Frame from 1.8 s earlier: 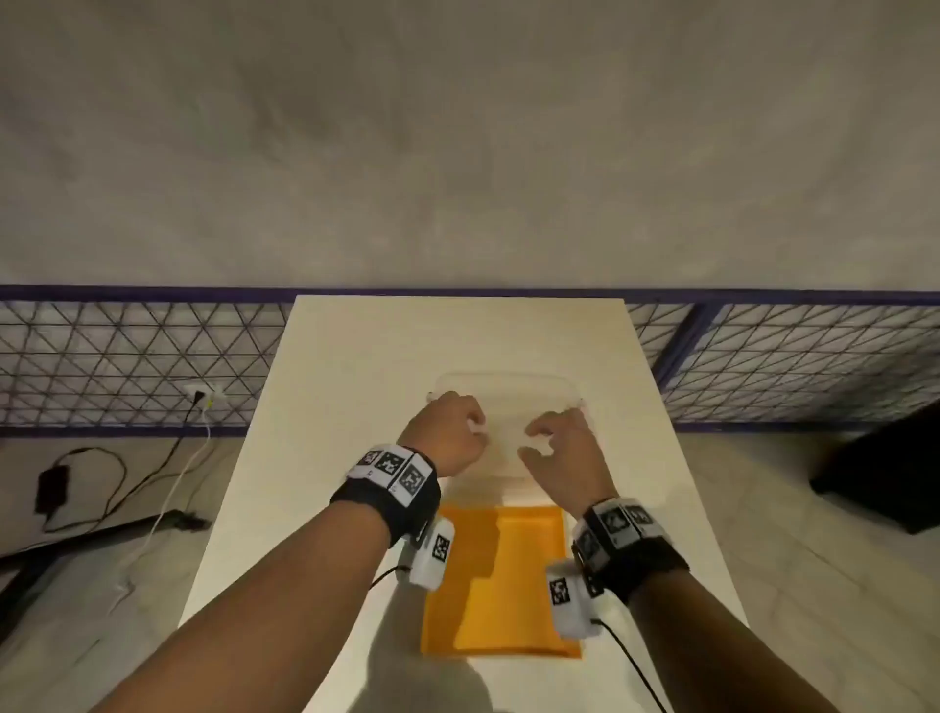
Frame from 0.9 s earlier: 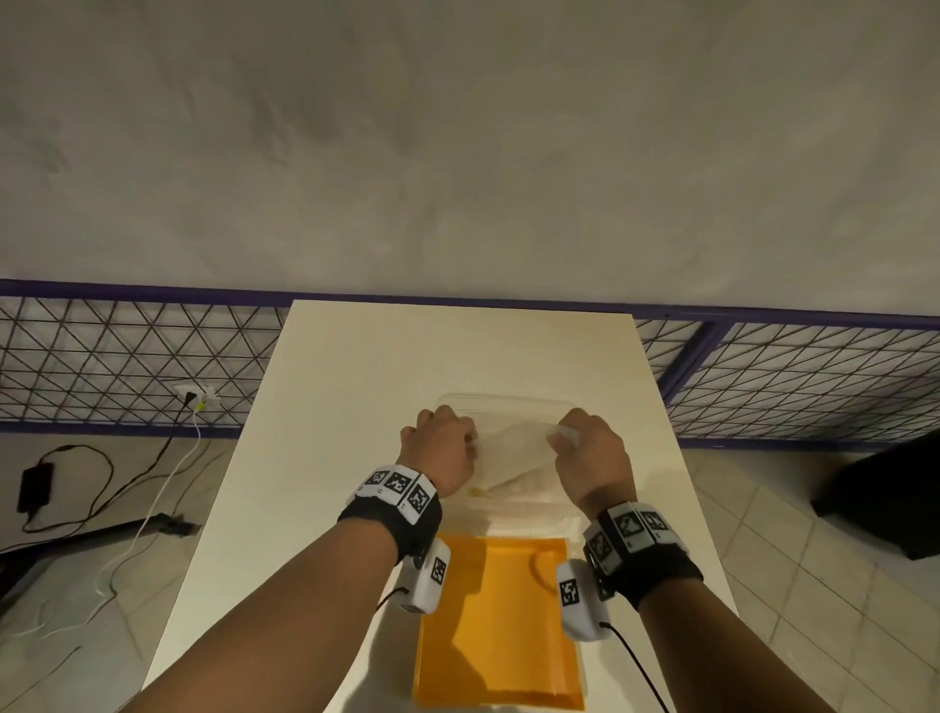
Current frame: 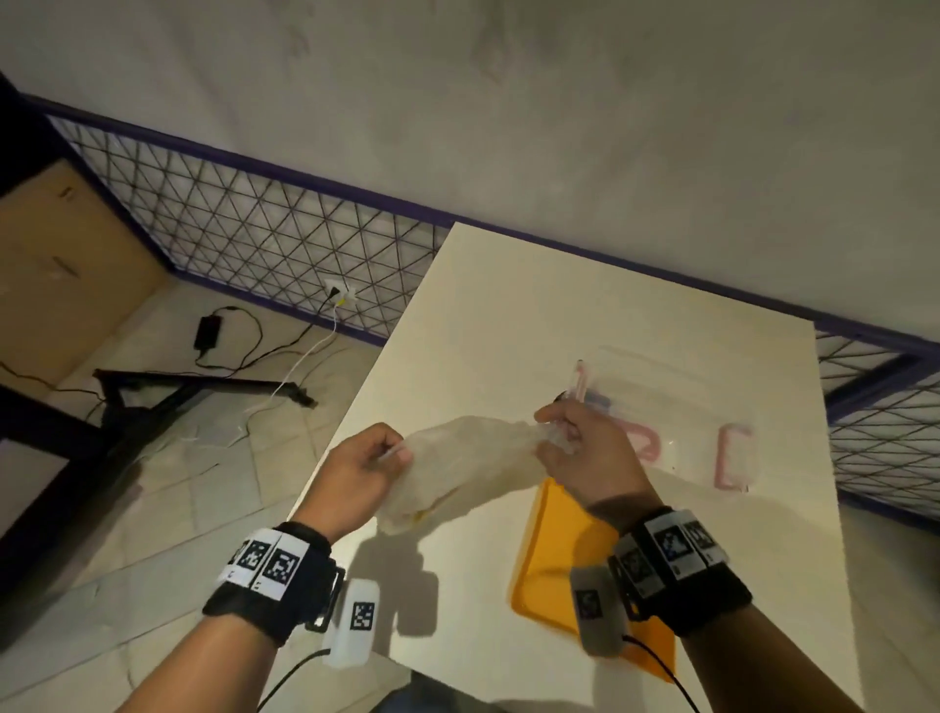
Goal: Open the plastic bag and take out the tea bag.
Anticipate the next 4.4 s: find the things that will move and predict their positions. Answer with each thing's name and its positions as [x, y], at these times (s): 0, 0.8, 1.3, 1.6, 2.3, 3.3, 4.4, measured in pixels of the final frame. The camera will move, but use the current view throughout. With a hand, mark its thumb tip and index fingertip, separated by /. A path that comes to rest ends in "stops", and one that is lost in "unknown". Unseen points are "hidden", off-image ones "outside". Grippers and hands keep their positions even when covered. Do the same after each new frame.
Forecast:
translucent plastic bag: [463, 463] [508, 504] [495, 495] [484, 487] [432, 501] [476, 481] [454, 485]
left hand: [409, 451]/[402, 461] [495, 481]/[497, 458] [442, 576]/[445, 521] [423, 501]/[421, 494] [407, 475]/[415, 474] [373, 467]/[379, 463] [365, 482]/[382, 473]
right hand: [541, 446]/[535, 422] [578, 437]/[573, 435] [585, 396]/[584, 413] [555, 414]/[563, 384] [443, 460]/[443, 465] [604, 447]/[603, 443] [566, 482]/[551, 484]

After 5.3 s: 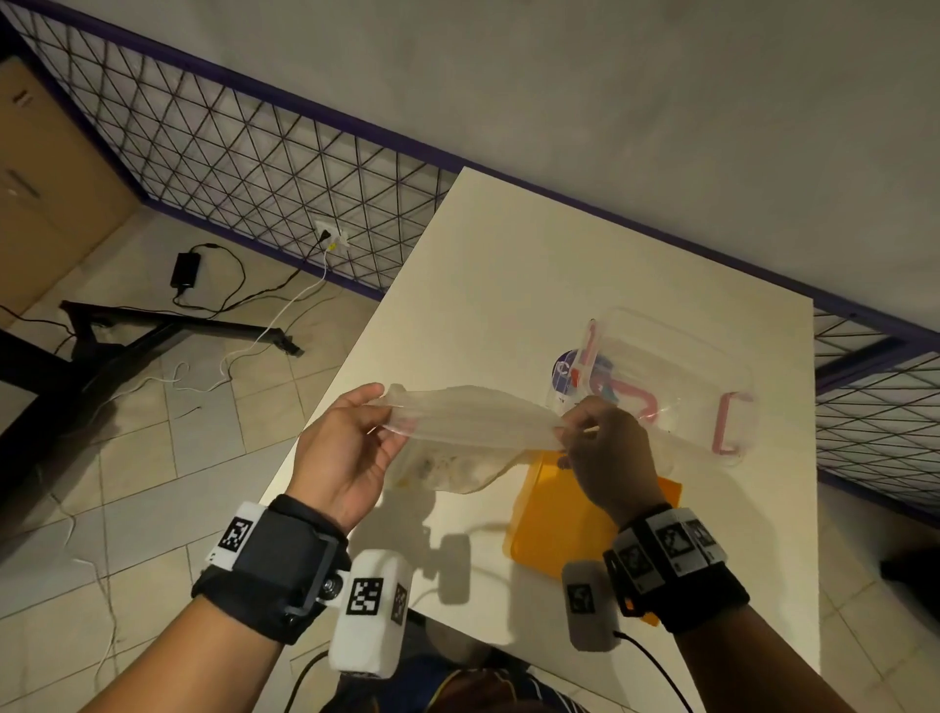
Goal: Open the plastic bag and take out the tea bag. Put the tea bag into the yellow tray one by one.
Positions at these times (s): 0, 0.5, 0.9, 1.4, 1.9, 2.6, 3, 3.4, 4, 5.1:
translucent plastic bag: [470, 434] [475, 442] [475, 448] [459, 444] [462, 447] [434, 432] [431, 435] [432, 432] [432, 437] [447, 433]
left hand: [390, 413]/[385, 387] [418, 414]/[446, 410] [448, 430]/[439, 406] [407, 399]/[425, 406] [457, 440]/[447, 438] [436, 453]/[449, 445] [453, 488]/[468, 457] [463, 466]/[467, 453] [468, 456]/[460, 466] [461, 414]/[465, 397]
right hand: [563, 427]/[559, 435] [535, 428]/[529, 420] [521, 438]/[516, 445] [489, 449]/[503, 454] [496, 403]/[494, 423] [476, 440]/[489, 446] [476, 443]/[487, 447] [480, 443]/[486, 442] [482, 451]/[486, 449] [510, 407]/[515, 396]

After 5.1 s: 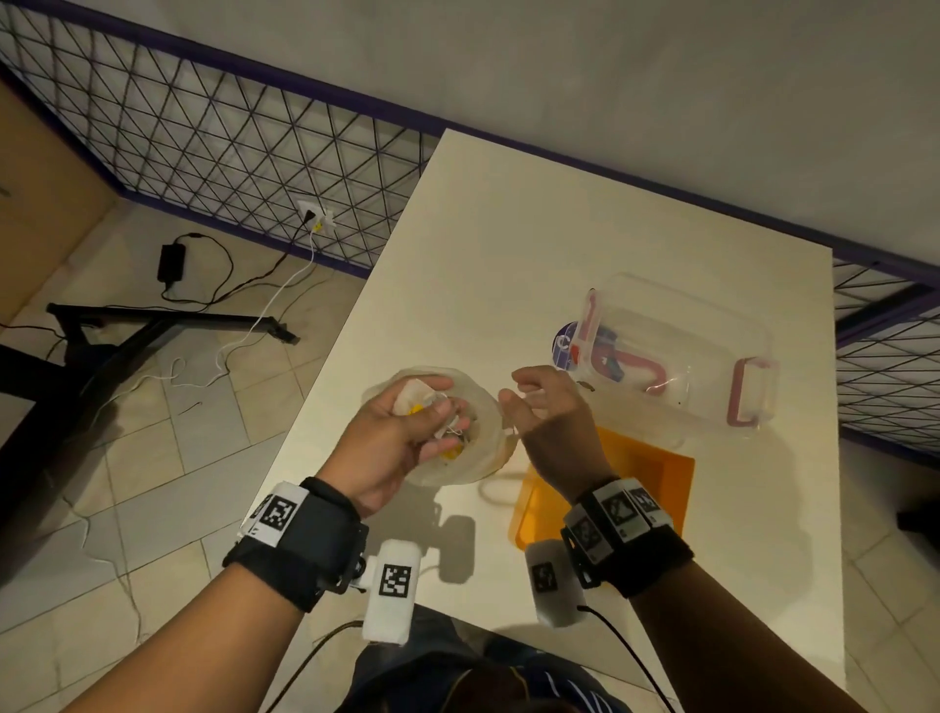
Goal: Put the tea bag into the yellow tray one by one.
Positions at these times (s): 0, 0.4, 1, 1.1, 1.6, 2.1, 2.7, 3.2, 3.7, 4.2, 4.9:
tea bag with yellow tag: hidden hidden [547, 477] [554, 474] [558, 471] [541, 476] [557, 515] [577, 466] [558, 447] [555, 439] [559, 428]
tea bag with yellow tag: [429, 415] [521, 462] [520, 477] [521, 476] [528, 477] [531, 471] [536, 477] [526, 477] [525, 482] stops
left hand: [451, 405]/[454, 387] [518, 430]/[549, 440] [533, 485]/[548, 458] [537, 486]/[549, 459] [538, 484]/[548, 464] [559, 501]/[550, 487] [554, 513]/[547, 489] [541, 504]/[544, 488] [539, 508]/[542, 494] stops
right hand: [505, 393]/[511, 380] [546, 472]/[562, 450] [549, 500]/[547, 465] [554, 497]/[562, 467] [580, 482]/[570, 459] [563, 482]/[541, 468] [559, 500]/[547, 490] [599, 470]/[593, 467] [577, 452]/[575, 450] [570, 436]/[570, 433] [567, 428]/[583, 423]

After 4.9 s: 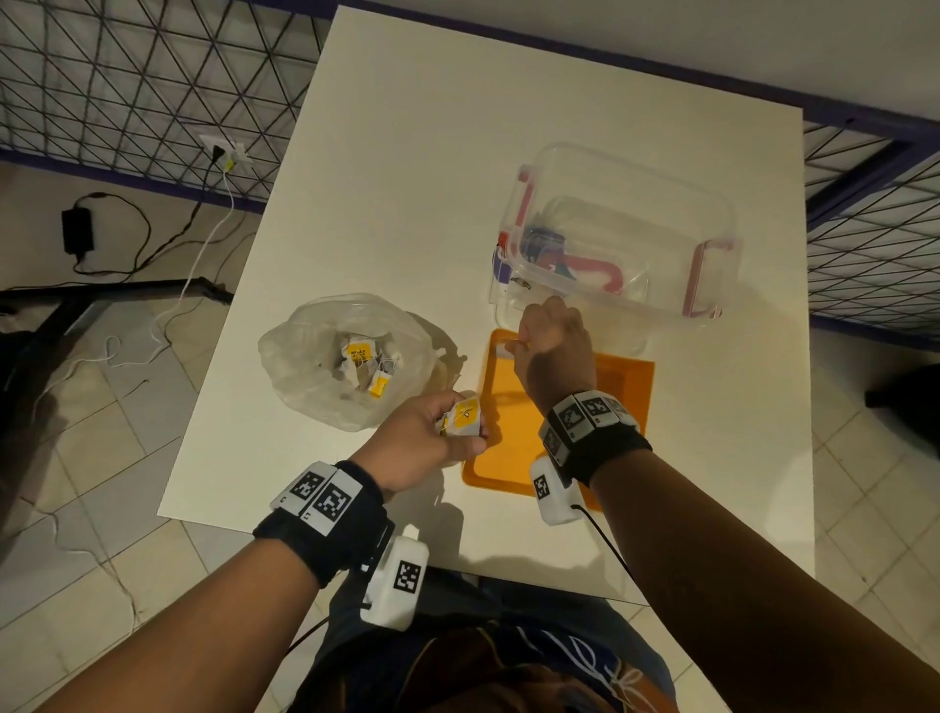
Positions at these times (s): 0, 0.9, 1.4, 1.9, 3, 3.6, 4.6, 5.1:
tea bag with yellow tag: hidden hidden [487, 411] [504, 399] [501, 367] [504, 362] hidden hidden
tea bag with yellow tag: [464, 416] [480, 410] [475, 413] [478, 422] [463, 419] [466, 418] [470, 417] [483, 408]
left hand: [484, 444]/[483, 426] [497, 439]/[502, 419] [507, 428]/[508, 414] [484, 398]/[501, 409] [461, 439]/[489, 401] [461, 419]/[494, 393] [466, 409]/[488, 380] [468, 429]/[490, 377]
right hand: [512, 348]/[528, 340] [522, 380]/[529, 369] [500, 405]/[500, 397] [516, 379]/[518, 377] [507, 354]/[513, 353] [518, 339]/[533, 313] [487, 395]/[491, 384] [493, 400]/[499, 395]

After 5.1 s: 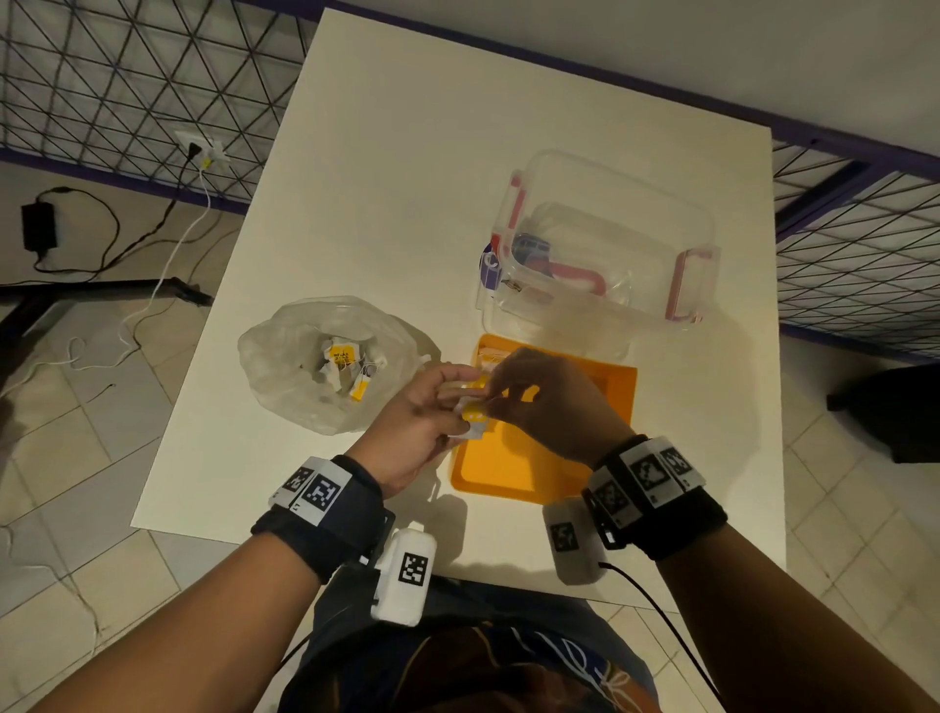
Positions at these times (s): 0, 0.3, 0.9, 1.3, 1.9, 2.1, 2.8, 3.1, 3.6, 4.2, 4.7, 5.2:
translucent plastic bag: [329, 363] [329, 363] [329, 363] [329, 363] [329, 363] [329, 363] [329, 363] [329, 363] [306, 373] [327, 364] [283, 370] [283, 370]
tea bag with yellow tag: [473, 413] [512, 389] [490, 399] [486, 389] [489, 378] [489, 372] hidden hidden hidden hidden hidden hidden
bunch of tea bags: hidden hidden hidden hidden hidden hidden hidden hidden hidden [325, 358] [371, 346] [428, 380]
left hand: [458, 435]/[479, 383] [442, 450]/[462, 416] [324, 377]/[357, 372] [362, 367]/[383, 353] [373, 375]/[372, 340] [374, 373]/[366, 343] [365, 384]/[367, 390] [364, 382]/[367, 374] [349, 388]/[358, 380] [296, 365]/[334, 321] [350, 340]/[364, 311] [430, 349]/[458, 336]
right hand: [483, 405]/[488, 400] [513, 385]/[521, 386] [502, 393]/[505, 395] [481, 379]/[484, 377] [492, 364]/[498, 364] [478, 357]/[498, 349] [413, 386]/[421, 365] [405, 395]/[412, 366] [394, 396]/[403, 360] [399, 388]/[402, 349] [403, 317]/[402, 287] [441, 367]/[428, 340]

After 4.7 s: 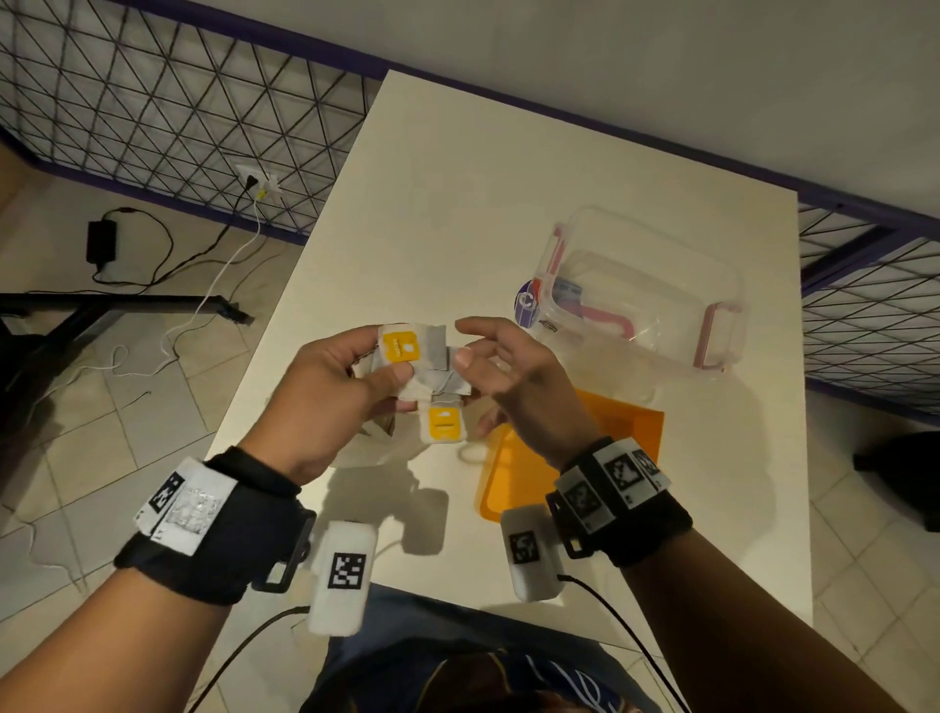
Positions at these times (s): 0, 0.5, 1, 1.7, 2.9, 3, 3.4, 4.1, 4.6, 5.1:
bunch of tea bags: [423, 375] [472, 410] [460, 415] [453, 416] [442, 423] [442, 424] [440, 423] [459, 418] [478, 424] [466, 421]
tea bag with yellow tag: hidden hidden [505, 409] [550, 403] [528, 439] [522, 445] [517, 433] [516, 431] hidden hidden
left hand: [406, 368]/[419, 342] [478, 381]/[502, 371] [464, 384]/[478, 366] [474, 419]/[475, 388] [462, 425]/[462, 397] [464, 426]/[462, 397] [462, 425]/[462, 397] [480, 413]/[483, 389] [474, 392]/[498, 391] [459, 391]/[497, 387]
right hand: [459, 350]/[456, 323] [486, 398]/[475, 373] [491, 427]/[505, 375] [566, 394]/[544, 379] [537, 436]/[533, 429] [524, 440]/[526, 425] [516, 417]/[523, 414] [537, 419]/[535, 394] [483, 450]/[495, 423] [483, 439]/[496, 414]

